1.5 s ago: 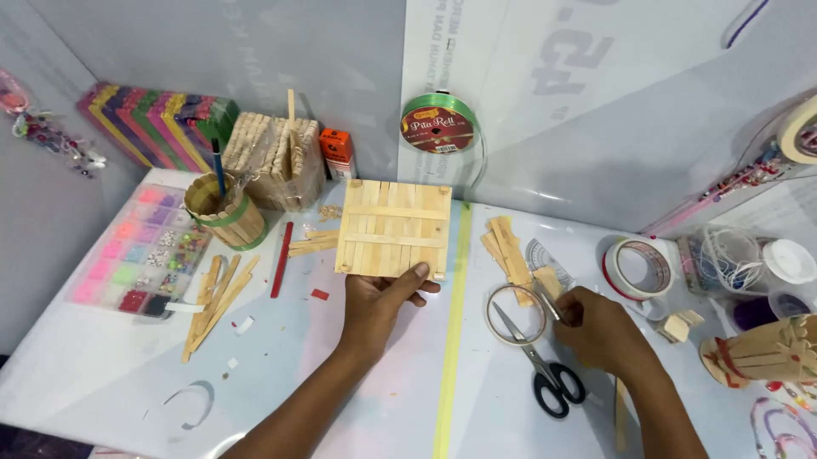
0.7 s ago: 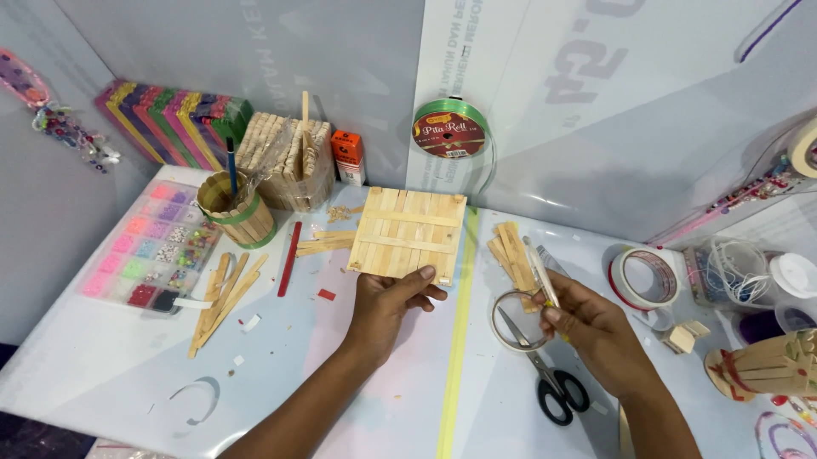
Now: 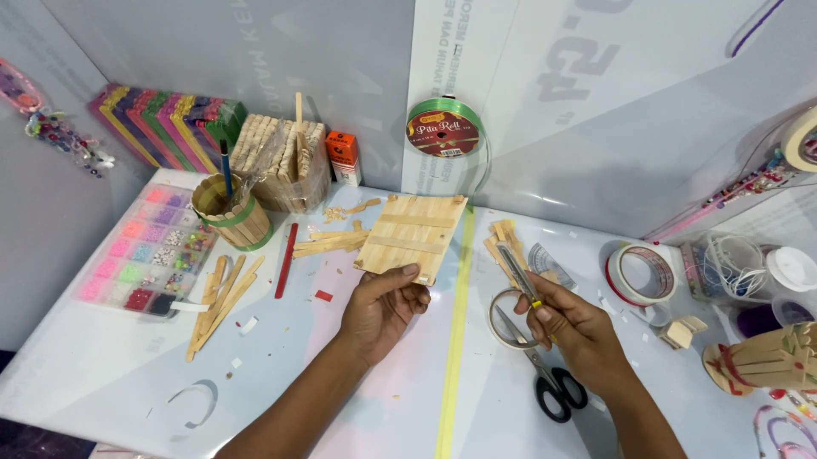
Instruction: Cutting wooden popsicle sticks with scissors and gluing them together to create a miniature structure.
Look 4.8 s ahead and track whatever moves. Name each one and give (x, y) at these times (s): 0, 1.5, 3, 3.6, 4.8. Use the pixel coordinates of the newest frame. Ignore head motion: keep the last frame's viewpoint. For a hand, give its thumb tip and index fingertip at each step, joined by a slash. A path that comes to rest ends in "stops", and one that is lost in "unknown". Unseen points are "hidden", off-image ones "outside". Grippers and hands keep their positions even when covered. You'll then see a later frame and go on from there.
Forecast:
clear and yellow utility knife: (527, 288) (507, 318) stops
left hand: (417, 271)/(412, 283) (442, 281)/(438, 270) (446, 283)/(440, 271) stops
right hand: (541, 310)/(526, 272) (517, 331)/(501, 308) (514, 331)/(499, 306) stops

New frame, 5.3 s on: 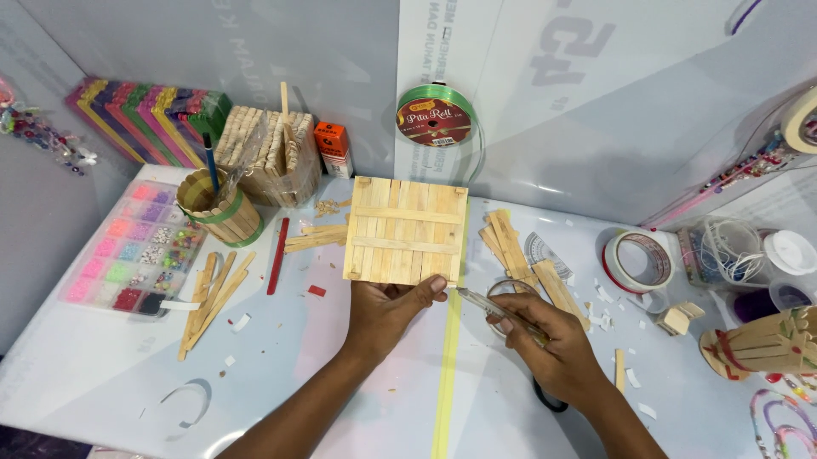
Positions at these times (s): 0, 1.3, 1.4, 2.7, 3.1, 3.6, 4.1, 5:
clear and yellow utility knife: (502, 315) (494, 315) (494, 317) (499, 330) (502, 301) (498, 302) (497, 300) (487, 295)
right hand: (504, 325)/(491, 304) (504, 324)/(487, 310) (505, 324)/(486, 311) (502, 325)/(484, 312) (513, 315)/(501, 300) (499, 309)/(490, 295) (496, 306)/(490, 292) (462, 295)/(465, 297)

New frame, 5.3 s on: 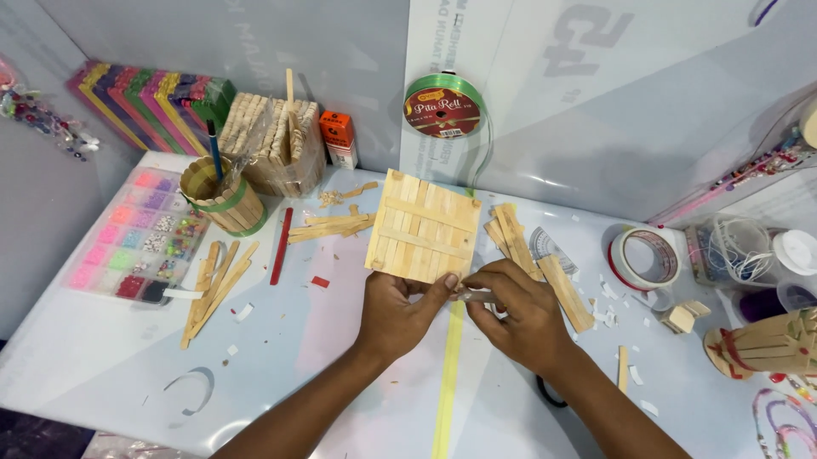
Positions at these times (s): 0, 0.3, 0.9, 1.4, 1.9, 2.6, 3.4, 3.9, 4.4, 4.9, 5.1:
square popsicle-stick panel with red trim: (423, 231) (428, 229) (431, 231) (452, 239) (472, 299) (469, 260) (433, 265) (424, 266) (433, 265) (433, 268) (444, 248)
clear and yellow utility knife: (483, 297) (476, 308) (485, 301) (531, 258) (534, 268) (525, 288) (451, 305) (444, 306) (461, 290) (492, 281) (532, 261)
left hand: (456, 278)/(448, 261) (453, 282)/(446, 263) (458, 281)/(450, 273) (476, 294)/(474, 288) (446, 280)/(437, 233) (441, 265)/(430, 258) (432, 272)/(434, 284) (422, 268)/(421, 281) (418, 262)/(418, 268) (414, 264)/(419, 257) (393, 239)/(399, 233)
right hand: (467, 290)/(465, 286) (461, 289)/(461, 287) (469, 291)/(464, 288) (496, 257)/(495, 252) (505, 277)/(499, 272) (489, 264)/(491, 267) (447, 275)/(445, 277) (435, 282)/(441, 281) (450, 276)/(445, 268) (449, 292)/(465, 257) (478, 276)/(491, 237)

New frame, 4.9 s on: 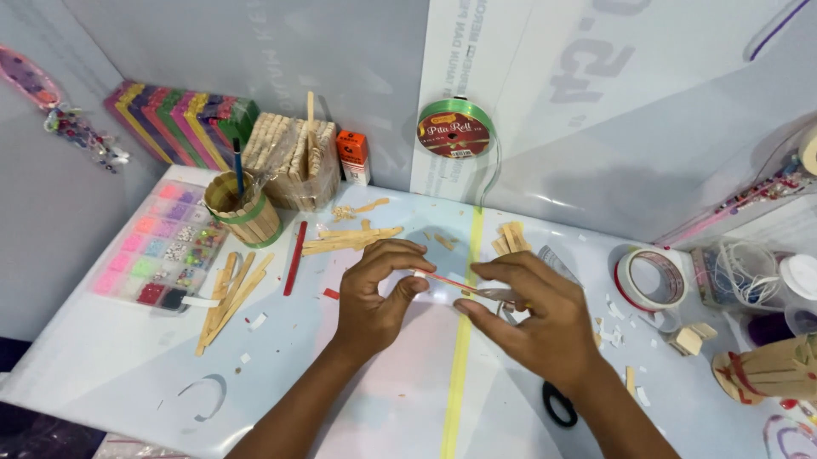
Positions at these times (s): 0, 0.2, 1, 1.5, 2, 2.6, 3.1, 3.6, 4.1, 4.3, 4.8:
square popsicle-stick panel with red trim: (444, 282) (454, 262) (445, 372) (452, 351) (447, 341) (444, 343) (443, 339) (444, 344) (443, 341) (444, 347) (442, 362)
clear and yellow utility knife: (500, 296) (540, 277) (502, 322) (514, 287) (507, 294) (497, 315) (501, 309) (501, 313) (503, 313) (513, 308) (474, 310)
left hand: (426, 278)/(430, 270) (406, 253)/(412, 247) (463, 329)/(481, 290) (458, 324)/(442, 302) (452, 315)/(442, 300) (451, 326)/(438, 310) (453, 323)/(440, 307) (452, 327)/(438, 311) (451, 320)/(453, 287) (439, 315)/(450, 288) (438, 303)/(455, 300)
right hand: (459, 305)/(475, 272) (486, 290)/(499, 253) (478, 314)/(452, 309) (472, 298)/(454, 297) (460, 305)/(452, 310) (452, 318)/(450, 332) (458, 314)/(449, 320) (452, 322)/(449, 327) (461, 313)/(453, 311) (475, 307)/(463, 298) (485, 321)/(468, 294)

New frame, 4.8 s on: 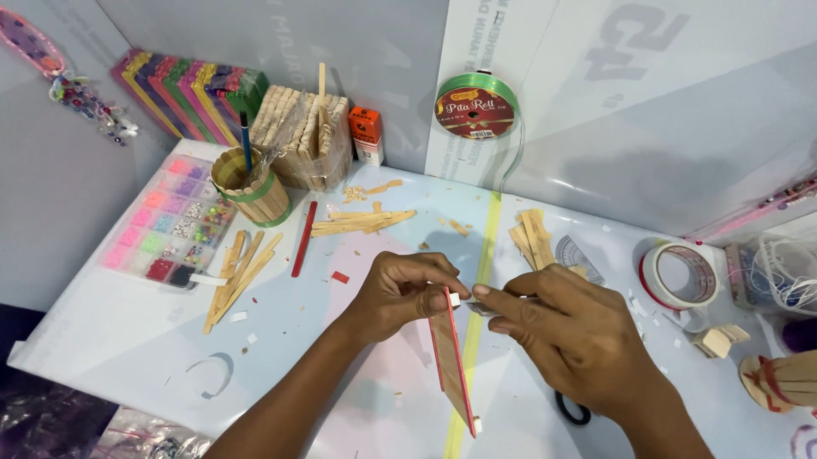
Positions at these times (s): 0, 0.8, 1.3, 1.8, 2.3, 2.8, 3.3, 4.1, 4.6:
clear and yellow utility knife: (488, 306) (510, 303) stops
right hand: (499, 318)/(482, 289) (496, 311)/(464, 297) stops

